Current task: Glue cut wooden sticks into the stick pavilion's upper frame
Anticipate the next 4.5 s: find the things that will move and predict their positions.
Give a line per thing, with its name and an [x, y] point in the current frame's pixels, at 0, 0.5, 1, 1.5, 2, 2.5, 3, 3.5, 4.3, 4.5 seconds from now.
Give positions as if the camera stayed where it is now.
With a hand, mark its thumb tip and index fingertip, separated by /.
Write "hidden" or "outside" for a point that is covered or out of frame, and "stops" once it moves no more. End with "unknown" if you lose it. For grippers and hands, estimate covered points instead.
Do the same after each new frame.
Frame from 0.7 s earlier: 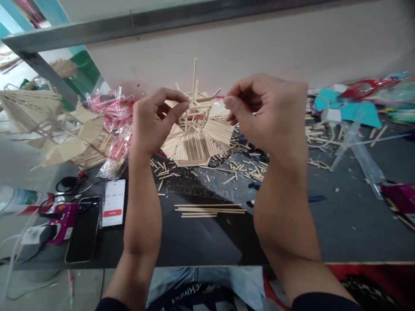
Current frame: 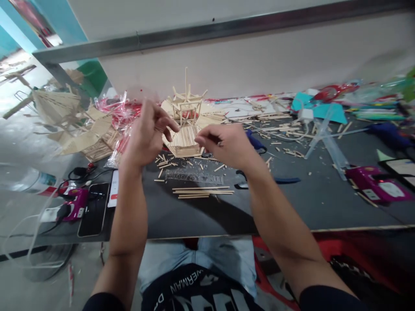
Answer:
left hand: [169, 118]/[165, 123] [191, 172]/[190, 173] [184, 162]/[181, 171] [181, 165]/[187, 164] [185, 164]/[184, 165] [183, 165]/[189, 161] [186, 160]/[187, 160] [194, 142]/[193, 145] [187, 139]/[181, 143] [177, 139]/[172, 143]
right hand: [196, 139]/[199, 145] [190, 166]/[189, 167] [188, 167]/[192, 171] [190, 167]/[187, 168] [194, 161]/[194, 163] [196, 161]/[195, 161] [205, 152]/[201, 152] [204, 154]/[202, 153] [220, 146]/[219, 146] [221, 144]/[220, 144]

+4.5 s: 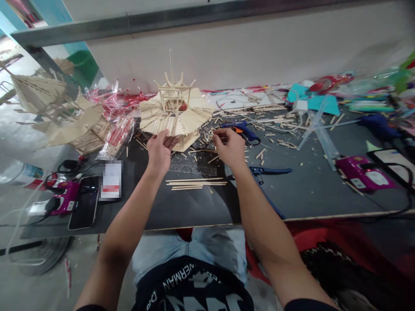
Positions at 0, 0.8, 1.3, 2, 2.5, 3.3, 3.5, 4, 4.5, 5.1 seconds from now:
clear plastic stencil ruler: hidden [185, 170] [185, 170] [185, 170] [185, 170] [191, 170] [198, 158] [214, 98] [201, 103] [201, 102]
left hand: [168, 130]/[164, 134] [160, 132]/[153, 132] [156, 127]/[152, 128] [155, 128]/[155, 130] [160, 161]/[162, 159] [162, 166]/[164, 168] [157, 158]/[160, 159] [175, 118]/[170, 115] [173, 109]/[166, 109] [178, 105]/[167, 106]
right hand: [214, 136]/[213, 135] [220, 116]/[206, 119] [207, 128]/[204, 128] [207, 129]/[207, 132] [207, 145]/[212, 151] [257, 124]/[247, 134] [304, 115]/[308, 94] [294, 46]/[254, 80] [229, 108]/[229, 109] [228, 101]/[232, 106]

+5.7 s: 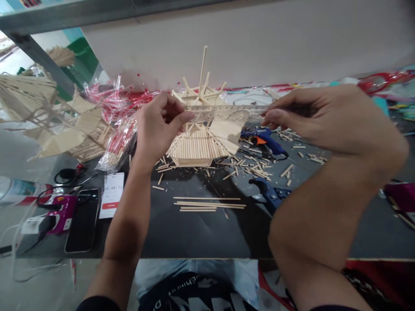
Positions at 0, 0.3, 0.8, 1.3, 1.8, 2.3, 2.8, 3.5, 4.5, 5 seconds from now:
clear plastic stencil ruler: [227, 114] [227, 113] [226, 112] [227, 113] [225, 113] [225, 112] [234, 143] [221, 210] [257, 247] [250, 239]
long wooden stick: [207, 198] [207, 198] [207, 198] [207, 198] [207, 198] [207, 198] [207, 198] [207, 198] [274, 197] [228, 179]
left hand: [195, 114]/[180, 115] [197, 114]/[181, 114] [193, 114]/[181, 114] [193, 115]/[181, 115] [193, 112]/[181, 115] [200, 113]/[181, 115] [207, 127]/[195, 124] [180, 174]/[176, 172] [197, 198]/[194, 189] [193, 191]/[193, 188]
right hand: [267, 117]/[263, 119] [269, 115]/[264, 117] [267, 113]/[264, 115] [266, 114]/[265, 115] [265, 114]/[264, 115] [265, 114]/[262, 114] [269, 149]/[265, 155] [200, 206]/[204, 199] [274, 200]/[272, 191] [217, 186]/[219, 179]

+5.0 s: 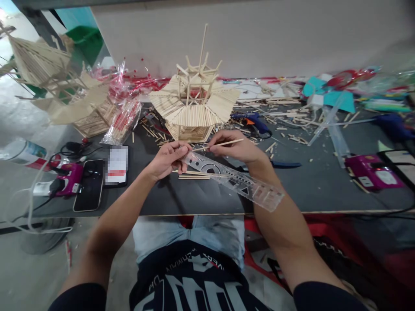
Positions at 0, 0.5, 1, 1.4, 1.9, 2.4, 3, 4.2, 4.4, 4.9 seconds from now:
clear plastic stencil ruler: [233, 179] [222, 153] [207, 155] [193, 152] [190, 153] [187, 158] [189, 145] [194, 149] [195, 151] [198, 156]
long wooden stick: [219, 145] [211, 144] [204, 163] stops
short wooden stick: hidden hidden hidden hidden hidden hidden [154, 125] [186, 142] [193, 145] [189, 146]
left hand: [190, 149]/[189, 152] [183, 139]/[181, 142] [181, 139]/[177, 141] [144, 136]/[150, 129] [146, 136]/[150, 132] [150, 137]/[153, 139] [154, 127]/[157, 123] [179, 144]/[185, 142] [189, 150]/[194, 148] [195, 149]/[187, 144]
right hand: [210, 150]/[212, 147] [224, 165]/[210, 154] [223, 143]/[212, 145] [210, 154]/[206, 150] [208, 154]/[204, 151] [207, 159]/[202, 154] [209, 149]/[204, 144] [208, 150]/[205, 147] [194, 150]/[193, 144] [197, 149]/[199, 151]

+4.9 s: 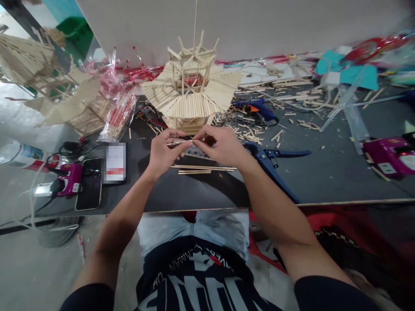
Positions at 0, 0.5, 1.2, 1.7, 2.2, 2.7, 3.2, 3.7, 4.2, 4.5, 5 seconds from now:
clear plastic stencil ruler: [196, 150] [201, 155] [197, 157] stops
short wooden stick: [186, 140] [186, 133] [182, 132] [185, 140] stops
left hand: [192, 143]/[184, 138] [184, 134]/[181, 132] [177, 130]/[177, 128] [180, 132]/[179, 143] [180, 132]/[179, 141] [180, 132]/[179, 142] [181, 133]/[181, 142] [181, 134]/[180, 145] [183, 133]/[181, 145] [182, 134]/[180, 144] [178, 130]/[177, 141]
right hand: [195, 143]/[197, 145] [195, 139]/[200, 141] [191, 142]/[199, 144] [192, 149]/[198, 152] [189, 145]/[192, 148] stops

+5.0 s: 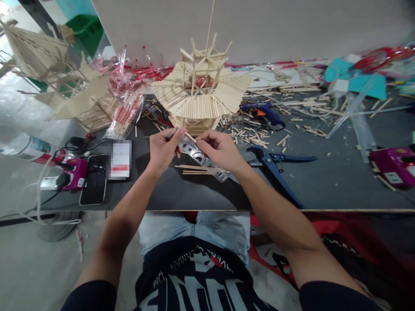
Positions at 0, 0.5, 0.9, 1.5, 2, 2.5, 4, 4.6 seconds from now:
clear plastic stencil ruler: [202, 158] [201, 155] [193, 149] [190, 146] [190, 147] [190, 146] hidden hidden
left hand: [186, 129]/[184, 140] [186, 128]/[185, 139] [186, 129]/[185, 138] [185, 128]/[185, 139] [185, 128]/[185, 140] [186, 129]/[185, 140] [184, 147]/[188, 147] [186, 149]/[190, 148]
right hand: [195, 143]/[196, 147] [196, 144]/[197, 145] [195, 144]/[197, 146] [196, 143]/[197, 145] [196, 143]/[197, 146] [197, 144]/[199, 147] [199, 150]/[200, 151] [203, 149]/[204, 151]

